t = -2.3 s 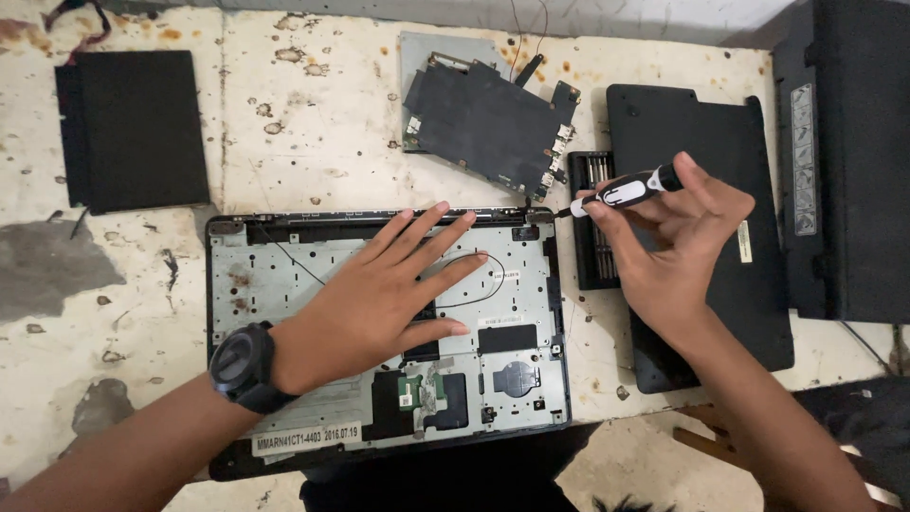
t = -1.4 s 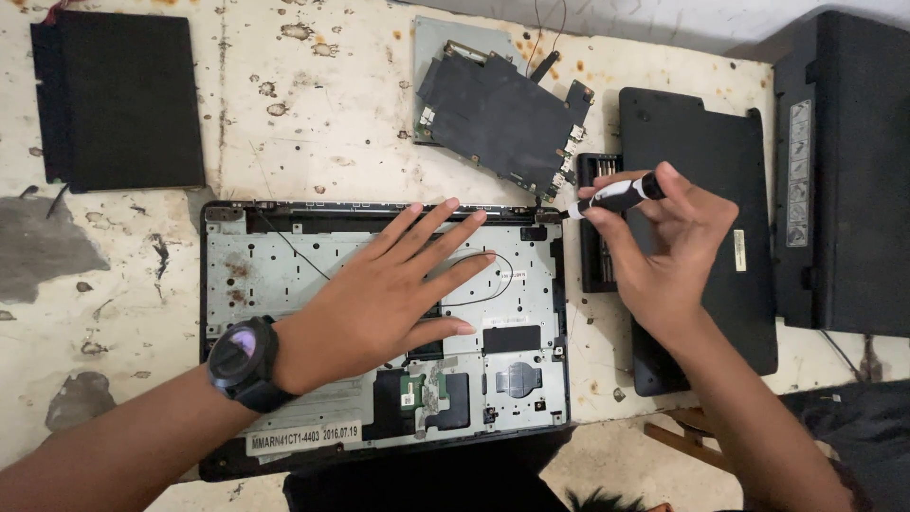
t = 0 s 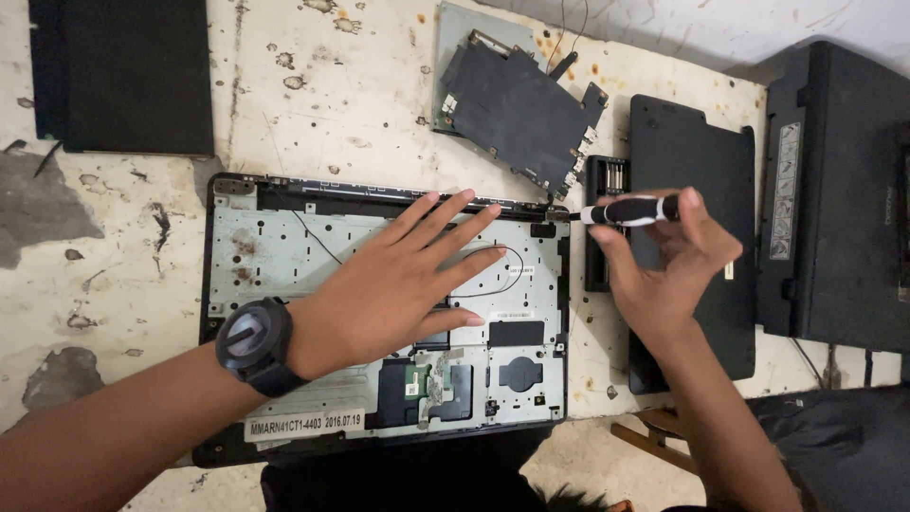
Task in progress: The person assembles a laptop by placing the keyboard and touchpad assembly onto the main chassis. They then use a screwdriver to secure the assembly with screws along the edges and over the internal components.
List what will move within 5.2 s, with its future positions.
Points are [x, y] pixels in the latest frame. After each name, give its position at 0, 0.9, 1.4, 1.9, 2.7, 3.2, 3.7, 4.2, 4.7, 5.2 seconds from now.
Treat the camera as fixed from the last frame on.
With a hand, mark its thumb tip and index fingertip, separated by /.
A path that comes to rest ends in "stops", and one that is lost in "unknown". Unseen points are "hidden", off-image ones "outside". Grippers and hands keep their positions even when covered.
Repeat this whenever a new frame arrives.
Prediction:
black and white screwdriver: [628, 212] [631, 204] [628, 207] [632, 201] [627, 199] [632, 195] [628, 192] [630, 192] [629, 188] [632, 195]
right hand: [606, 219]/[691, 201] [607, 216]/[684, 188] [607, 215]/[682, 190] [614, 211]/[686, 180] [612, 216]/[682, 185] [622, 205]/[688, 177] [616, 211]/[681, 172] [629, 210]/[687, 176] [626, 206]/[683, 169] [615, 208]/[678, 163]

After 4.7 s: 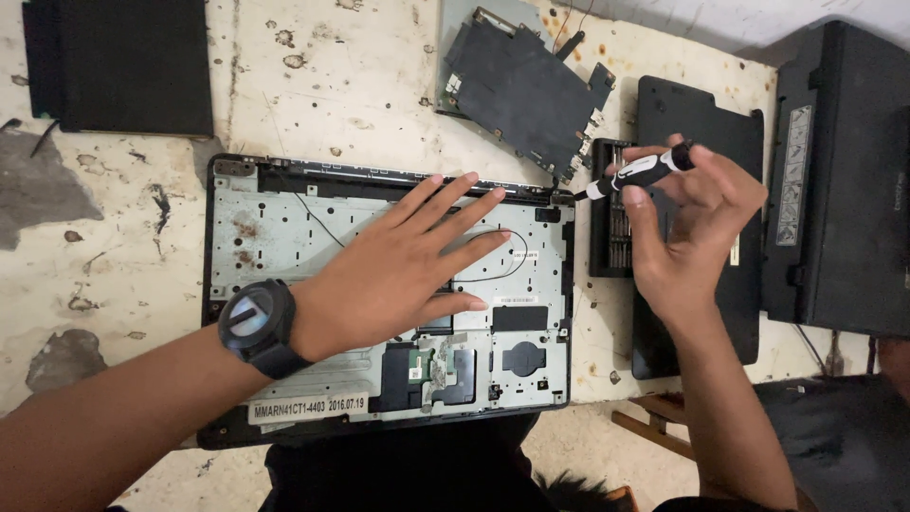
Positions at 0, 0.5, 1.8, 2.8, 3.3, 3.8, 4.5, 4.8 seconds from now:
black and white screwdriver: [638, 172] [641, 179] [645, 179] [632, 181] [636, 182] [631, 176] [631, 179] [630, 194]
left hand: [484, 308]/[508, 233] [484, 309]/[510, 232] [486, 309]/[510, 233] [485, 309]/[511, 233] [484, 309]/[511, 233] [483, 312]/[511, 235] [385, 128]/[388, 97] [395, 112]/[386, 104]
right hand: [635, 191]/[695, 151] [623, 193]/[690, 145] [628, 191]/[699, 145] [621, 196]/[677, 149] [617, 194]/[690, 151] [611, 198]/[676, 156] [602, 201]/[671, 154] [598, 208]/[670, 153]

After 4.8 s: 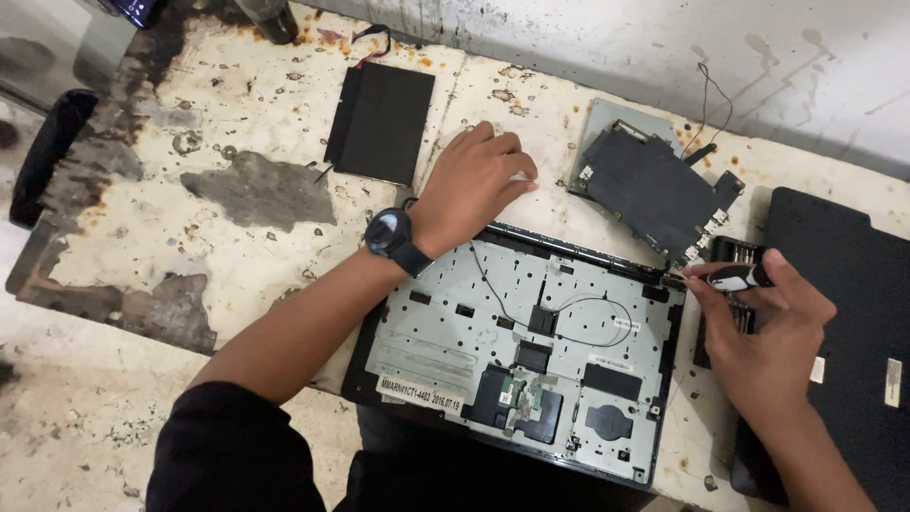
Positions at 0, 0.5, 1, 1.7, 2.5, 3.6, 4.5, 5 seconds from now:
black and white screwdriver: [732, 279] [819, 288] [732, 361] [671, 369] [759, 213] [421, 157] [401, 164] [408, 169]
left hand: [535, 185]/[529, 179] [558, 216]/[572, 209] [558, 272]/[586, 272] [558, 259]/[585, 267] [567, 327]/[601, 298] [562, 427]/[606, 375] stops
right hand: [702, 288]/[772, 246] [761, 290]/[870, 294] [661, 316]/[669, 306] [644, 357]/[629, 303] [779, 229]/[759, 212] [415, 186]/[428, 117] [399, 189]/[396, 122] [412, 194]/[411, 129]

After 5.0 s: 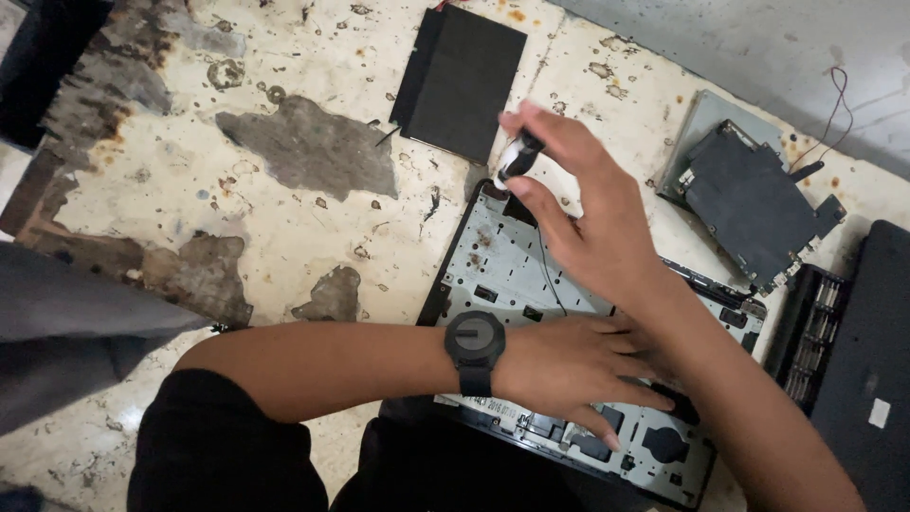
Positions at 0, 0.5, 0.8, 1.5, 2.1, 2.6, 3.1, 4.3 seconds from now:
right hand: [512, 187]/[537, 111] [504, 179]/[518, 117] [505, 178]/[533, 107] [508, 179]/[532, 118] [519, 179]/[531, 122] [497, 182]/[522, 115] stops

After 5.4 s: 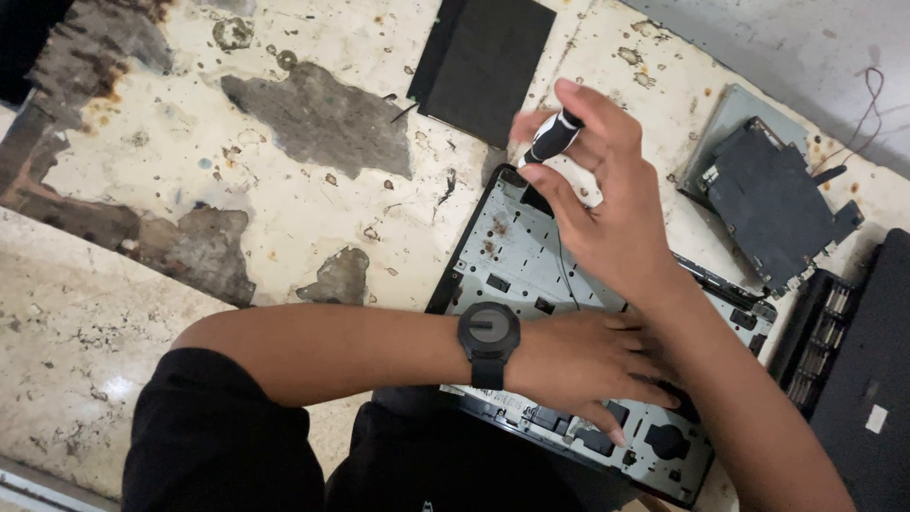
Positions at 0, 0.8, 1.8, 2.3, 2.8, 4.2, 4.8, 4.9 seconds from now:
black and white screwdriver: [552, 138] [536, 150] outside outside outside [859, 354] [855, 314] [855, 314]
laptop motherboard with black backing: [773, 203] [773, 203] [773, 203] [773, 203] [777, 204] [688, 364] [690, 346] [692, 347]
left hand: [623, 447]/[677, 400] [622, 448]/[677, 407] outside unknown
right hand: [532, 162]/[569, 91] [525, 177]/[536, 110] outside [860, 348]/[877, 300] [823, 233]/[858, 206] [774, 357]/[788, 337] [776, 321]/[776, 310] [777, 321]/[777, 312]

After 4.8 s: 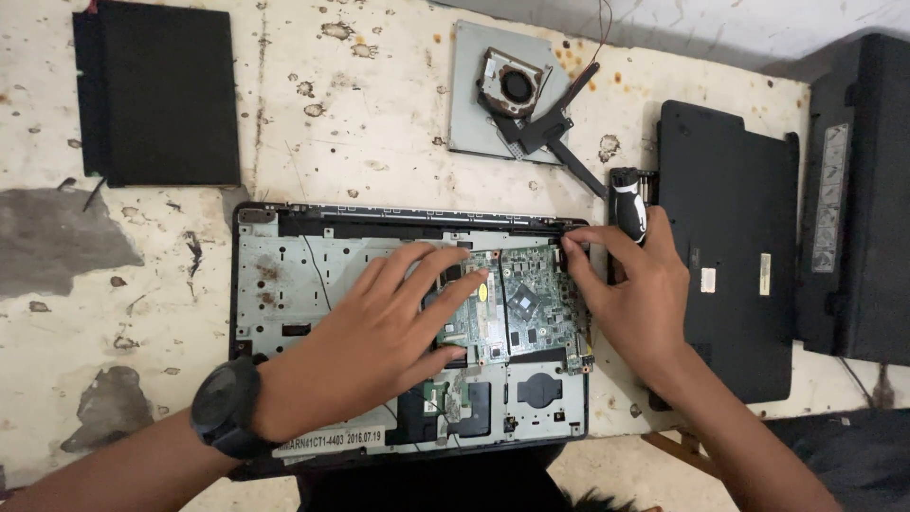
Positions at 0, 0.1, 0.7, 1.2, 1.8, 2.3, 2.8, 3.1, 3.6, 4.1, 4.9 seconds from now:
black and white screwdriver: [630, 212] [630, 212] [614, 206] [618, 174] [613, 173] [612, 168] [616, 170] [615, 171] [619, 170] [642, 269] [658, 277]
left hand: [462, 356]/[483, 280] [463, 356]/[481, 279] [461, 355]/[474, 270] [461, 358]/[473, 270] [461, 360]/[473, 271] [463, 360]/[475, 269] [464, 354]/[479, 266] [459, 352]/[469, 265] [446, 349]/[454, 267] [445, 331]/[455, 257] [448, 335]/[452, 271]
right hand: [574, 245]/[571, 234] [575, 245]/[572, 236] [572, 241]/[570, 226] [571, 232]/[562, 224] [568, 229]/[562, 228] [569, 229]/[565, 228] [574, 225]/[569, 228] [573, 230]/[567, 229] [574, 231]/[568, 224] [574, 328]/[602, 298] [588, 334]/[594, 316]

